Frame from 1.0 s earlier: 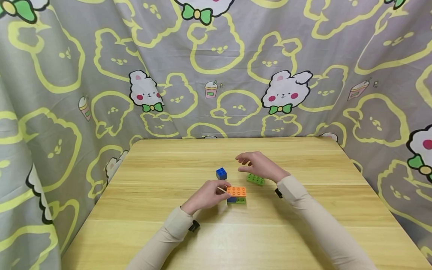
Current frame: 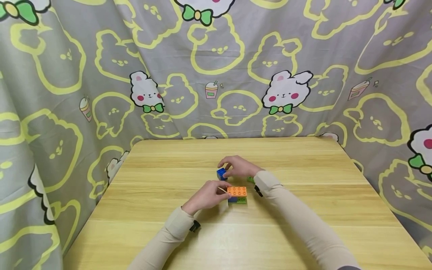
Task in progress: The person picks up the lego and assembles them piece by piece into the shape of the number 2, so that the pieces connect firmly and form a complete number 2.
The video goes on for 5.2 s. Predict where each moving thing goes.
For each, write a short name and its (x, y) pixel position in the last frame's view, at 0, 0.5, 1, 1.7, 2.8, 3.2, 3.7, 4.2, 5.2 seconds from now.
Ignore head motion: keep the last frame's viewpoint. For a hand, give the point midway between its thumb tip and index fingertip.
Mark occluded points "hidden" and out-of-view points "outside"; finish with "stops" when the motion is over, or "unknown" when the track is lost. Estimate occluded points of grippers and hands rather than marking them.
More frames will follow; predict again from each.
blue square lego brick: (222, 174) (223, 174) (226, 171) (233, 171) (238, 177) (241, 183) (242, 185) stops
right hand: (220, 173) (220, 174) (223, 171) (232, 169) (236, 175) (239, 181) (239, 185) (239, 188) (239, 189)

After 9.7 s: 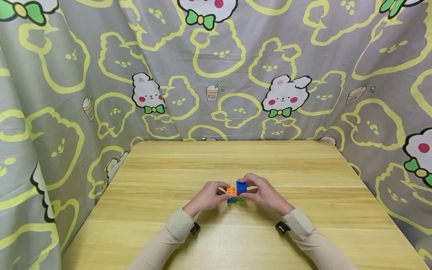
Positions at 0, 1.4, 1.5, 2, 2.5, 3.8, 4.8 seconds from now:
right hand: (240, 191) (241, 192) (241, 192) (240, 193) (240, 192) (256, 173) (260, 183)

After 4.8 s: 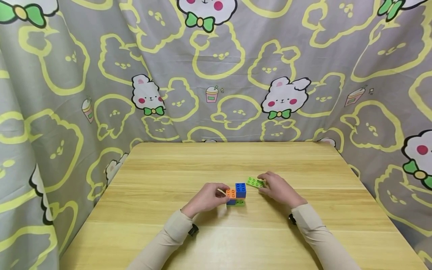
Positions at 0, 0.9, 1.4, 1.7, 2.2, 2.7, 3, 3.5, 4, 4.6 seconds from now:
flat green lego plate: (255, 182) (256, 184) (256, 184) (256, 180) (255, 175) (252, 174) (248, 174) (241, 180) (237, 184) (237, 185)
left hand: (231, 197) (231, 197) (231, 197) (231, 194) (228, 182) (228, 180) (229, 179) (231, 182) (230, 185) (228, 187)
right hand: (259, 185) (261, 188) (262, 186) (262, 182) (260, 178) (258, 177) (254, 179) (248, 184) (244, 187) (242, 189)

